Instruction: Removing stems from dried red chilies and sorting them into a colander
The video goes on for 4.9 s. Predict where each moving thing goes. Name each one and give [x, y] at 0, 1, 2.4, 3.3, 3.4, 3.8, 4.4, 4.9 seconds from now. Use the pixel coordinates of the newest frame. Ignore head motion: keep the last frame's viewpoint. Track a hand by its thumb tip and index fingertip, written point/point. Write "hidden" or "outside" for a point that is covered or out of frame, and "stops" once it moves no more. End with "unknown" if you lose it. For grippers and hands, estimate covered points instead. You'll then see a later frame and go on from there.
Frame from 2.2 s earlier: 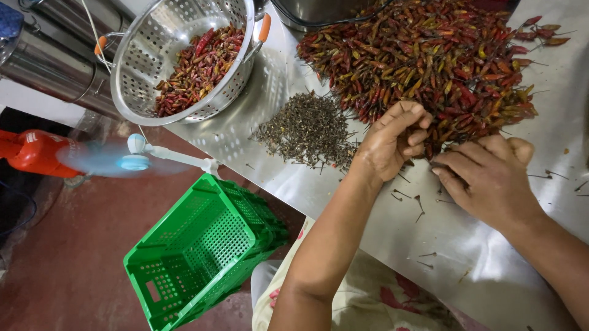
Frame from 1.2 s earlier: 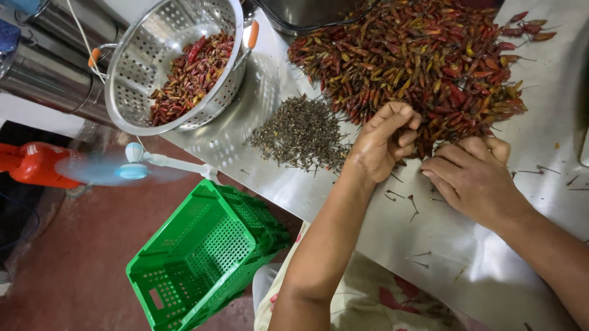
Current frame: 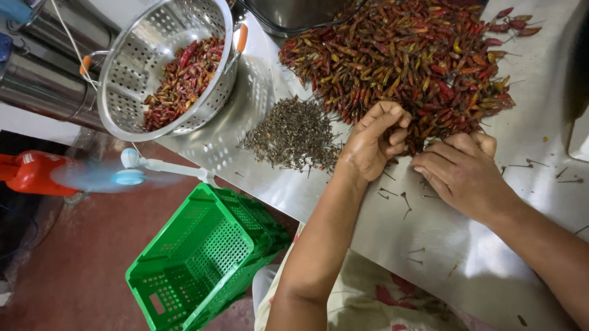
left hand: [398, 111]/[396, 116] [391, 110]/[390, 117] [394, 111]/[394, 116] [404, 112]/[402, 121] [404, 112]/[402, 121] [404, 113]/[400, 122] [443, 151]/[438, 151] [437, 144]/[427, 152]
right hand: [418, 163]/[416, 166] [413, 165]/[411, 167] [419, 160]/[405, 144] [437, 148]/[428, 136] [437, 150]/[425, 136] [435, 146]/[429, 139] [446, 132]/[447, 130] [443, 135]/[442, 129]

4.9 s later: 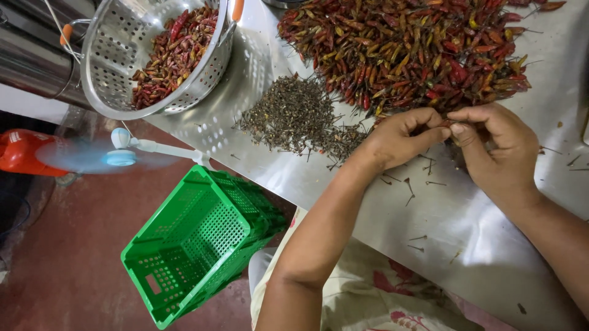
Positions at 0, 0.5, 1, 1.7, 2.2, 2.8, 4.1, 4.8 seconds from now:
right hand: [455, 121]/[454, 115] [452, 122]/[451, 121] [452, 123]/[454, 123] [454, 123]/[454, 124] [451, 126]/[454, 125] [454, 127]/[454, 126] [457, 127]/[453, 130] [456, 126]/[453, 131]

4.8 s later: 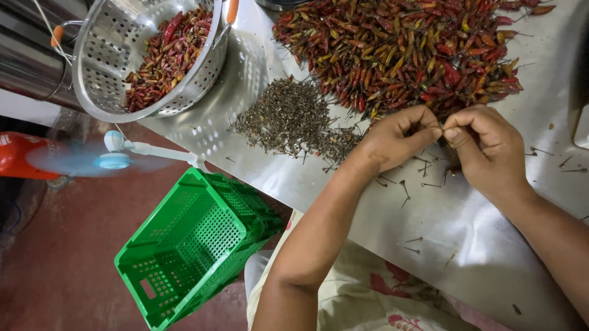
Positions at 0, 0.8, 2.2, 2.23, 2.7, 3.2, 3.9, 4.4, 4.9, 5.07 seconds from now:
left hand: [438, 132]/[435, 135] [440, 131]/[435, 135] [441, 131]/[437, 134] [441, 132]/[437, 135] [432, 122]/[429, 125] [376, 87]/[385, 86] [404, 100]/[412, 98] [437, 121]/[438, 131] [430, 124]/[430, 127] [435, 128]/[433, 132]
right hand: [449, 127]/[446, 132] [450, 127]/[447, 132] [450, 126]/[447, 131] [450, 126]/[447, 131] [465, 117]/[462, 121] [454, 120]/[449, 118] [447, 132]/[448, 125] [448, 128]/[449, 120] [449, 124]/[447, 121] [447, 124]/[448, 126]

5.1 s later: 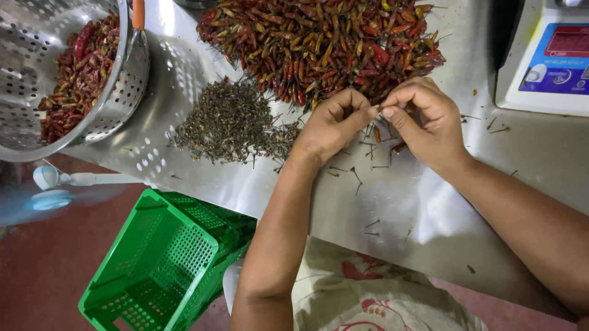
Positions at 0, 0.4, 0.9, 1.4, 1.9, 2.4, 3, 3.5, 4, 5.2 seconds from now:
small orange chili: [377, 134] [377, 134] [376, 123] [375, 112] [383, 106] [383, 110] hidden hidden hidden hidden
left hand: [372, 111]/[372, 115] [371, 116]/[373, 114] [319, 85]/[323, 83] [333, 87]/[343, 86] [377, 111]/[381, 110] [380, 116]/[379, 119] [334, 100]/[342, 94] [329, 86]/[338, 80] [372, 107]/[369, 113] [322, 141]/[321, 142]
right hand: [382, 106]/[383, 108] [384, 106]/[384, 111] [375, 126]/[378, 113] [381, 104]/[383, 104] [388, 100]/[392, 100] [391, 100]/[396, 101] [411, 86]/[406, 83] [390, 118]/[389, 114] [397, 101]/[393, 90] [409, 75]/[402, 80]

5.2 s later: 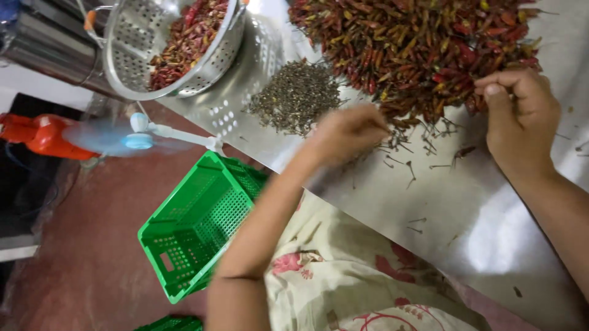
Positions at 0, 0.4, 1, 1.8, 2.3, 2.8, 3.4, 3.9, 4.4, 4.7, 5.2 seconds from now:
small dark red chili: hidden hidden hidden hidden [460, 100] [458, 101] [457, 114] hidden hidden hidden hidden
left hand: [383, 132]/[382, 132] outside [427, 102]/[439, 95] [419, 74]/[431, 67] [455, 105]/[466, 92] [454, 102]/[455, 98] [452, 113]/[453, 107] [398, 68]/[395, 78] [410, 126]/[412, 116] [418, 120]/[418, 108] [420, 108]/[419, 106]
right hand: [493, 81]/[482, 85] [489, 79]/[479, 83] [460, 115]/[459, 111] [448, 113]/[442, 110] [464, 102]/[460, 90] [465, 96]/[466, 100] [465, 108]/[461, 111] [460, 104]/[461, 109] [470, 101]/[464, 100] [451, 111]/[455, 104] [452, 106]/[456, 111]

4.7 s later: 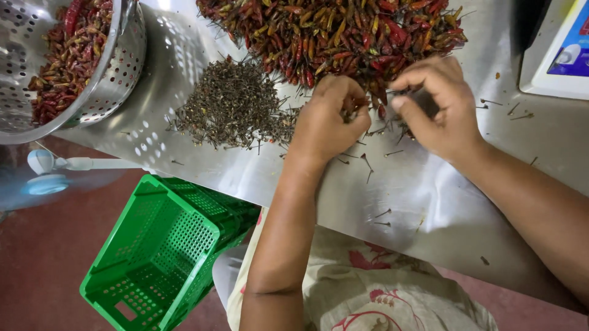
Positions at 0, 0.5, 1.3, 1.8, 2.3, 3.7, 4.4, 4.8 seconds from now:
left hand: [364, 112]/[361, 100] [364, 102]/[363, 100] [392, 122]/[383, 124] [385, 119]/[382, 122] [349, 87]/[351, 92] [345, 83]/[352, 91] [379, 95]/[378, 99] [390, 112]/[389, 106]
right hand: [394, 99]/[397, 91] [395, 94]/[399, 98] [396, 106]/[393, 114] [403, 98]/[400, 104] [377, 117]/[383, 114] [382, 113]/[385, 103] [408, 91]/[407, 88] [397, 100]/[394, 102]

